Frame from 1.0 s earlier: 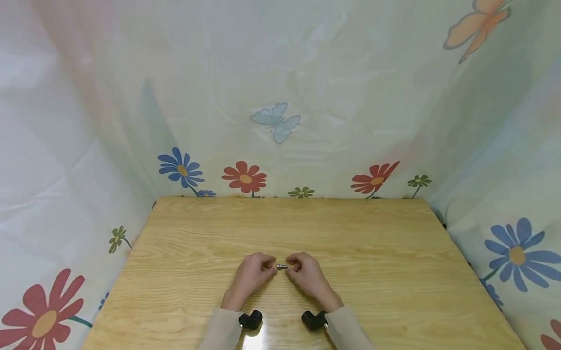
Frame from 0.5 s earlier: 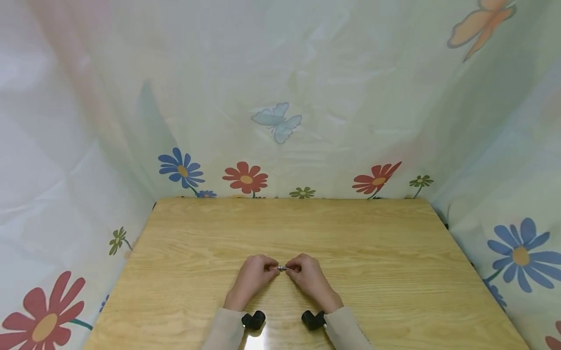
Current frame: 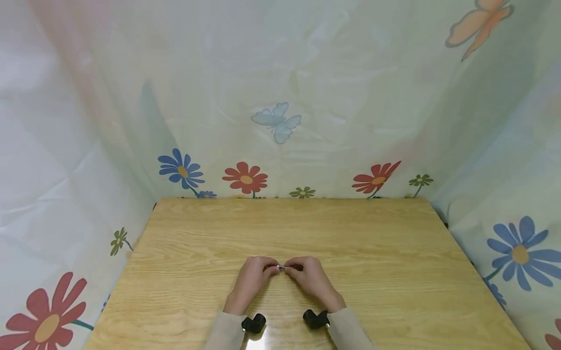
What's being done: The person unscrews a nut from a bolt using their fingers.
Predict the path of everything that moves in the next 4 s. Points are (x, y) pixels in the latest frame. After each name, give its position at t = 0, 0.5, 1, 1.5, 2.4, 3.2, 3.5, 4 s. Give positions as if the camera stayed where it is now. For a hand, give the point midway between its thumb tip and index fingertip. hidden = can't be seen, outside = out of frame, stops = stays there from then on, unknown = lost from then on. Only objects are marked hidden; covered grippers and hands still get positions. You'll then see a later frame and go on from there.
right hand: (296, 268) (301, 259) (295, 260) (295, 257) stops

